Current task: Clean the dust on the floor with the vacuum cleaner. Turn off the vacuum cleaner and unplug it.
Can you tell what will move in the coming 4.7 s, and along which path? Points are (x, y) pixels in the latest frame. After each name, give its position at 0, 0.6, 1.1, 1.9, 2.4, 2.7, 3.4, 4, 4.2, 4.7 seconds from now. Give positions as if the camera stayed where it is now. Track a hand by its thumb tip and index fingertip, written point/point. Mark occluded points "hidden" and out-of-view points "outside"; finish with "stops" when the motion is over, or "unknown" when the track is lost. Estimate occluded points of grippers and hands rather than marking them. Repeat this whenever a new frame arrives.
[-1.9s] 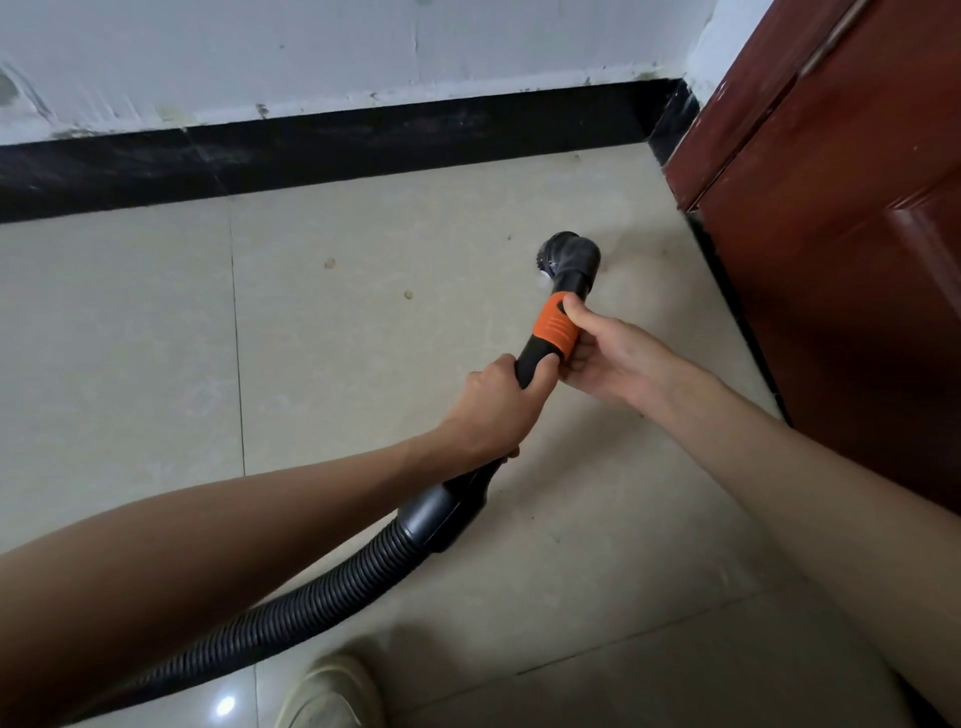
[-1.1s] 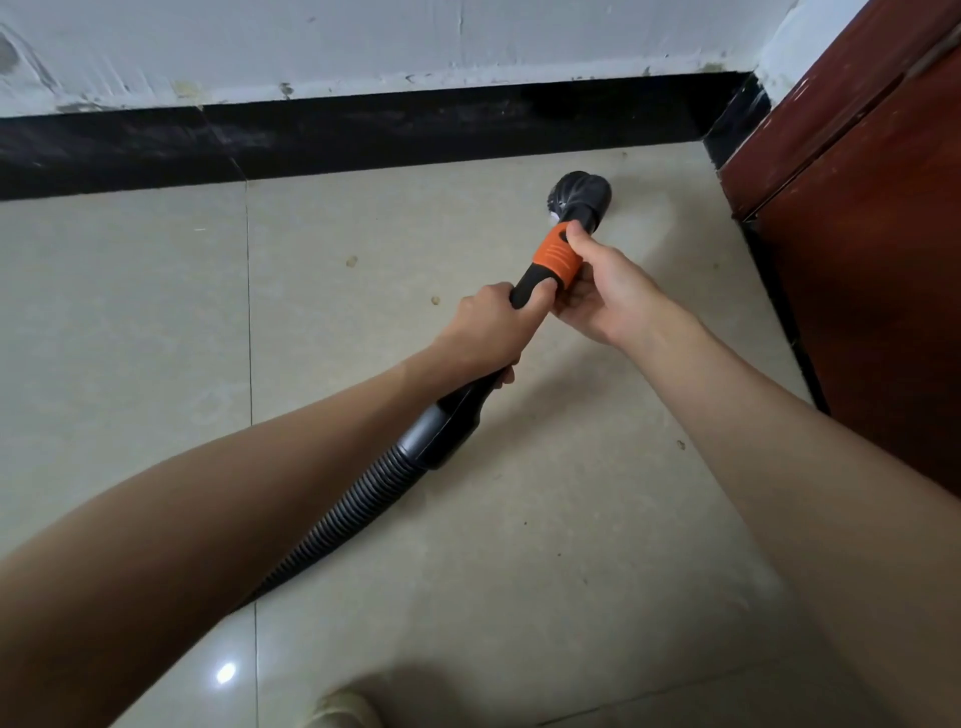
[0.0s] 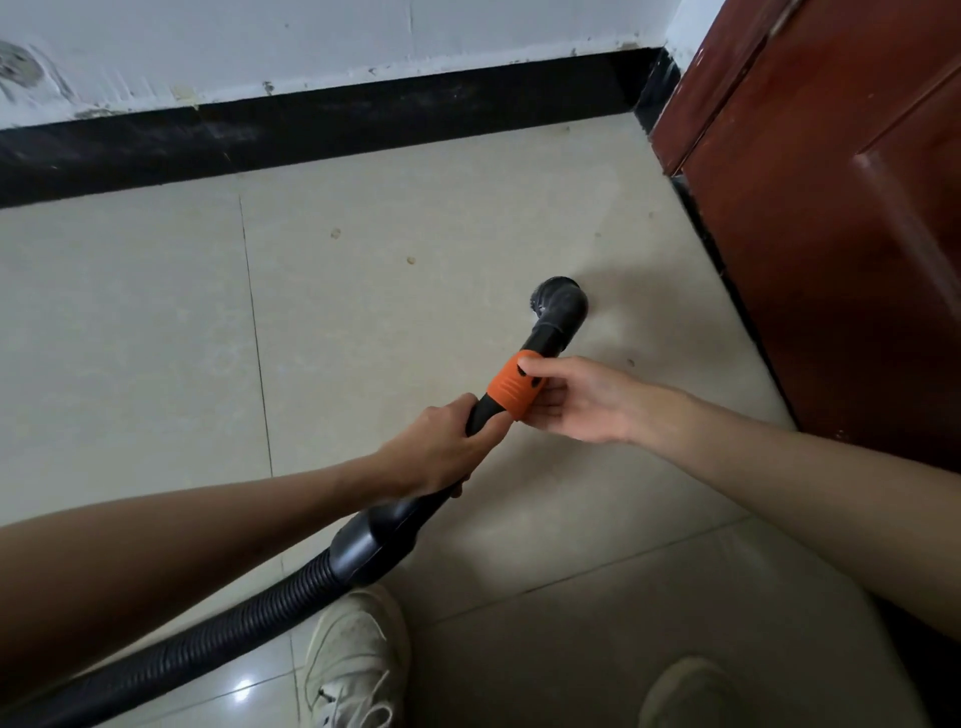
black vacuum hose with orange collar and brush nozzle: (478, 423) (434, 484) (359, 504) (244, 513) (400, 384) (457, 280) outside hidden hidden hidden
left hand: (511, 414)/(479, 436) (497, 436)/(475, 445) (422, 458)/(403, 475) (357, 459)/(339, 473) (419, 383)/(400, 403) (476, 266)/(463, 305) outside unknown
right hand: (511, 367)/(507, 378) (491, 400)/(493, 423) (460, 405)/(469, 428) (392, 429)/(404, 455) (514, 254)/(514, 270) (491, 195)/(482, 224) outside unknown

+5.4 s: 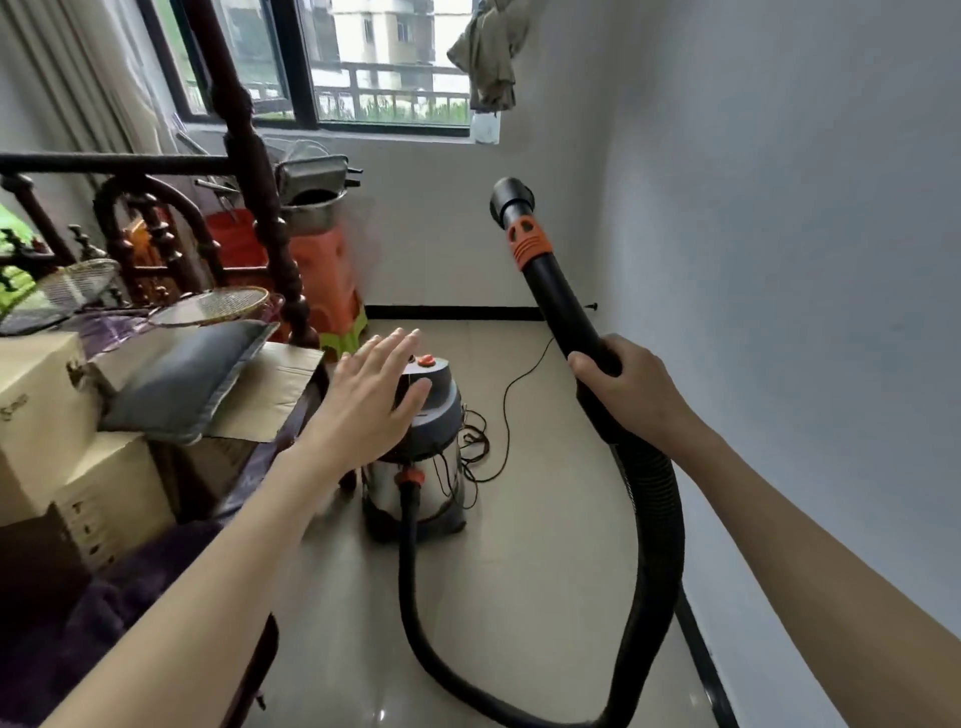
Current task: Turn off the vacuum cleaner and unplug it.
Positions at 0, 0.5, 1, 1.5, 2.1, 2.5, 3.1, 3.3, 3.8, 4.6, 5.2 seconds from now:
black vacuum hose with orange collar and brush nozzle: (580, 338) (498, 250) (475, 278) (464, 362) (470, 391) (465, 397) (445, 377) (450, 359) (441, 325) (383, 390) (405, 489)
left hand: (422, 377)/(413, 326) (392, 271)/(381, 243) (394, 281)/(391, 271) (416, 338)/(412, 337) (424, 366)/(418, 365) (426, 356)/(416, 367) (436, 305)/(437, 294) (439, 289)/(434, 281) (435, 262)/(426, 258) (412, 318)/(404, 312) (391, 427)/(380, 417)
right hand: (567, 353)/(581, 369) (478, 230)/(488, 237) (449, 236)/(454, 242) (455, 307)/(462, 304) (456, 334)/(460, 331) (455, 337)/(459, 335) (445, 306)/(449, 301) (454, 279)/(461, 283) (493, 276)/(501, 260) (463, 322)/(460, 311) (411, 417)/(415, 405)

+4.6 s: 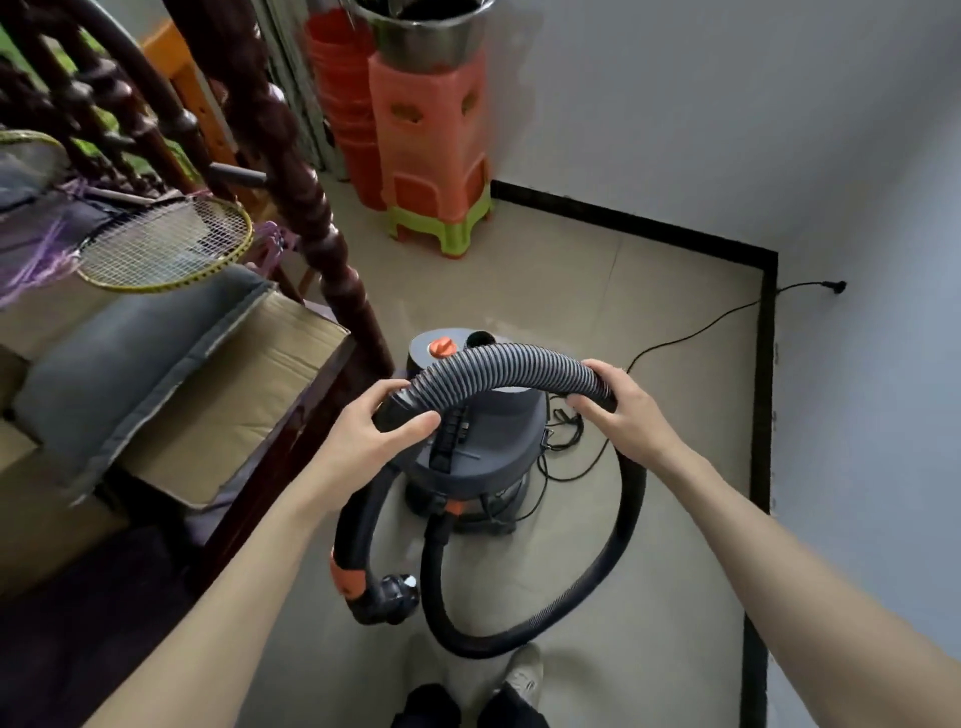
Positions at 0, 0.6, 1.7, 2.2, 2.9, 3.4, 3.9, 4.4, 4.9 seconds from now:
black vacuum hose with orange collar and brush nozzle: (435, 390) (424, 490) (438, 505) (440, 504) (533, 543) stops
left hand: (440, 418)/(430, 394) (399, 507)/(391, 478) (418, 496)/(409, 482) (417, 497)/(408, 482) (494, 450)/(502, 400) (872, 558)/(863, 463) outside/(959, 361) (928, 263)/(921, 226) (875, 227)/(865, 209)
right hand: (566, 398)/(571, 365) (435, 501)/(451, 471) (445, 516)/(464, 508) (446, 508)/(464, 500) (567, 474)/(597, 424) outside outside outside (922, 230)/(925, 205)

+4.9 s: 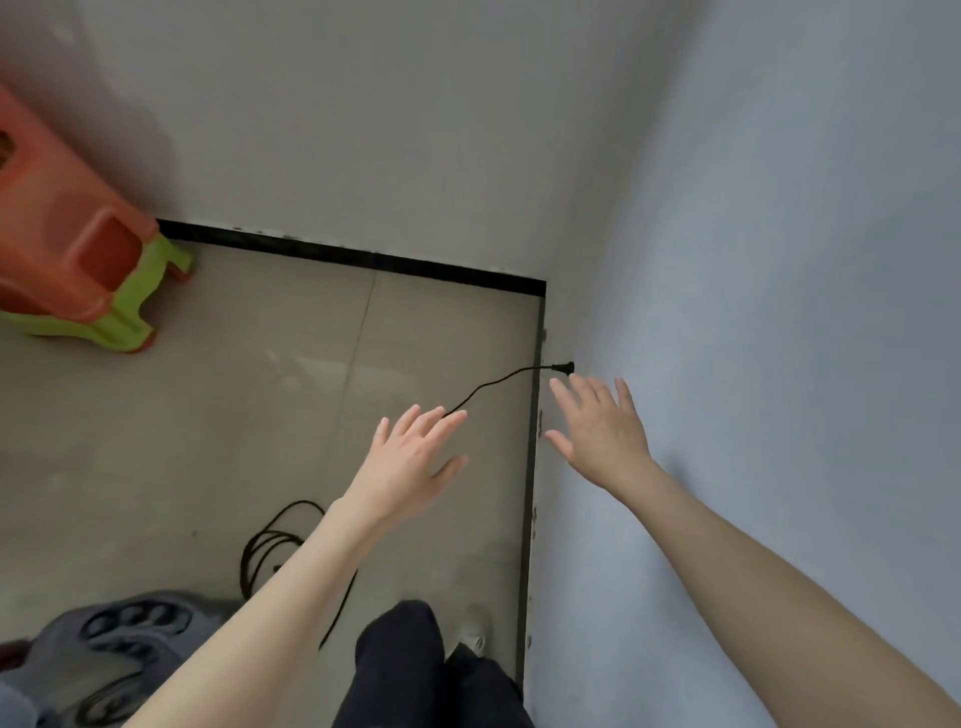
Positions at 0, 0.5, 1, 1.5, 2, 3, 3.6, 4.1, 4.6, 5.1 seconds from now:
black power cord with plug: (285, 555) (285, 555) (464, 376) (466, 373) (433, 334) (318, 295) (133, 494) (135, 560) (224, 590) (264, 576)
left hand: (461, 452)/(461, 404) (517, 384)/(520, 366) (562, 363)/(557, 369) (522, 373)/(517, 378) (445, 305)/(449, 308) (312, 312)/(314, 299) (18, 511)/(37, 501) (105, 605)/(112, 594) (263, 600)/(254, 589) (302, 587)/(302, 585)
right hand: (546, 424)/(555, 371) (560, 374)/(558, 347) (576, 373)/(571, 348) (576, 373)/(571, 349) (455, 359)/(465, 336) (317, 266)/(303, 269) (153, 393)/(159, 404) (115, 512)/(120, 515) (256, 540)/(242, 547) (271, 512)/(274, 523)

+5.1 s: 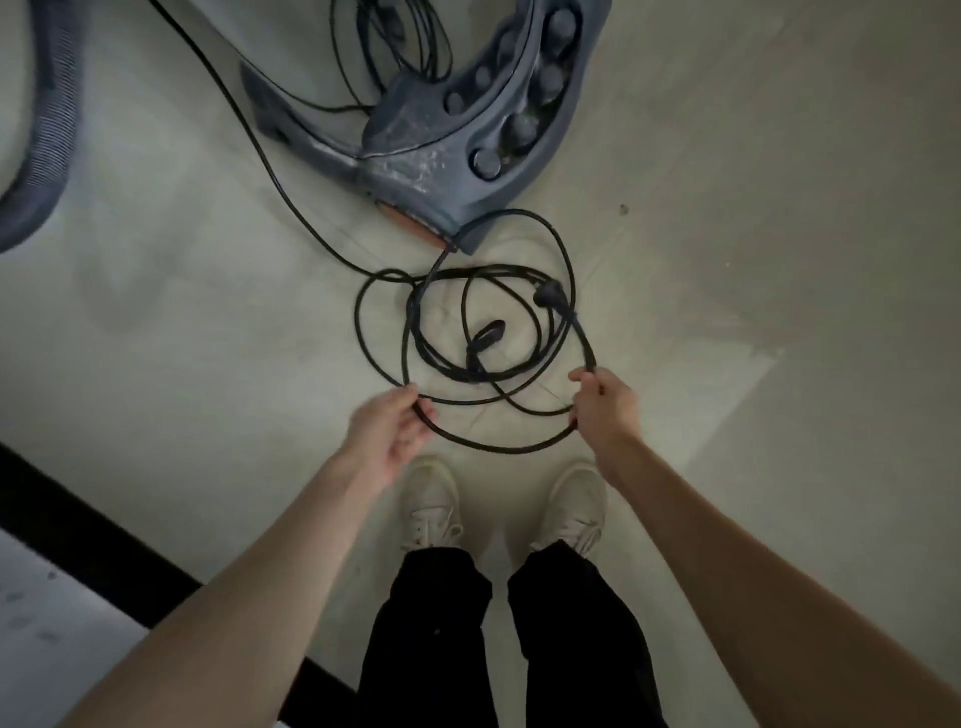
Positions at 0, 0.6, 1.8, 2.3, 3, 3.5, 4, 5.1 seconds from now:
grey canister vacuum cleaner with orange knobs: (405, 98) (405, 98) (405, 98) (405, 98) (405, 98) (405, 98) (429, 101) (728, 100)
black power cord with plug: (478, 330) (482, 332) (498, 329) (509, 272) outside outside outside outside
left hand: (420, 388)/(421, 395) (478, 314)/(427, 273) (398, 177)/(402, 246) unknown
right hand: (590, 384)/(564, 376) (550, 325)/(584, 308) (648, 243)/(663, 266) unknown

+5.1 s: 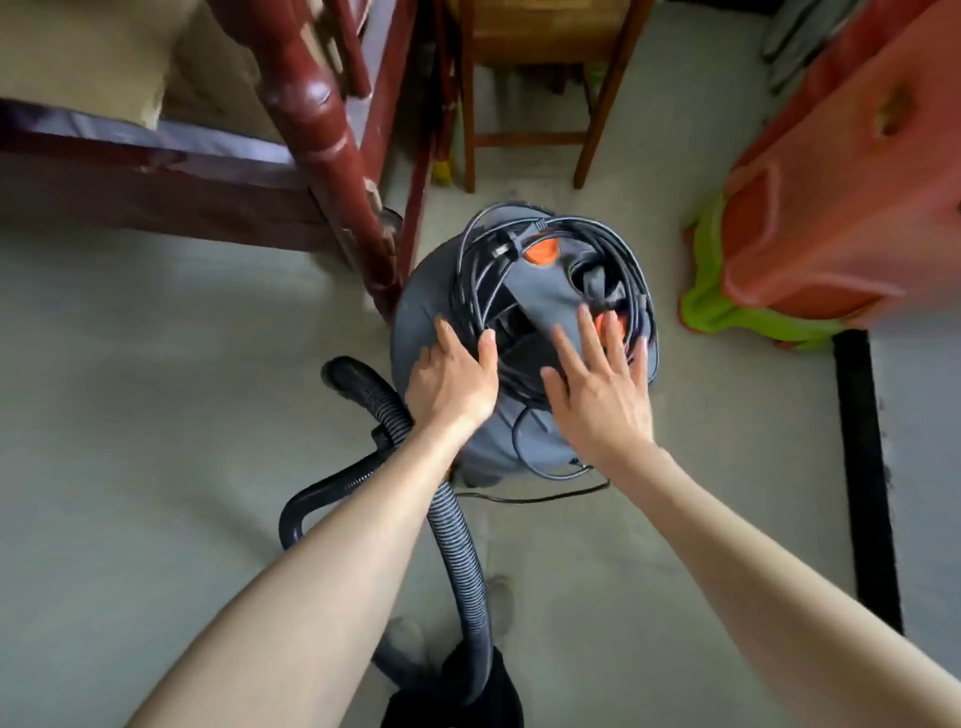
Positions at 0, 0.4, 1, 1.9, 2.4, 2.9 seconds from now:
grey canister vacuum cleaner with orange knobs: (514, 345) (557, 316) (589, 285) (617, 169) (600, 104) (605, 101)
left hand: (484, 329)/(436, 318) (553, 306)/(563, 246) (618, 258)/(615, 206) (660, 118)/(645, 74) (653, 38)/outside (658, 39)/outside
right hand: (544, 368)/(558, 318) (577, 353)/(612, 308) (635, 303)/(661, 263) (693, 135)/(701, 98) (666, 67)/(677, 26) (677, 58)/(682, 21)

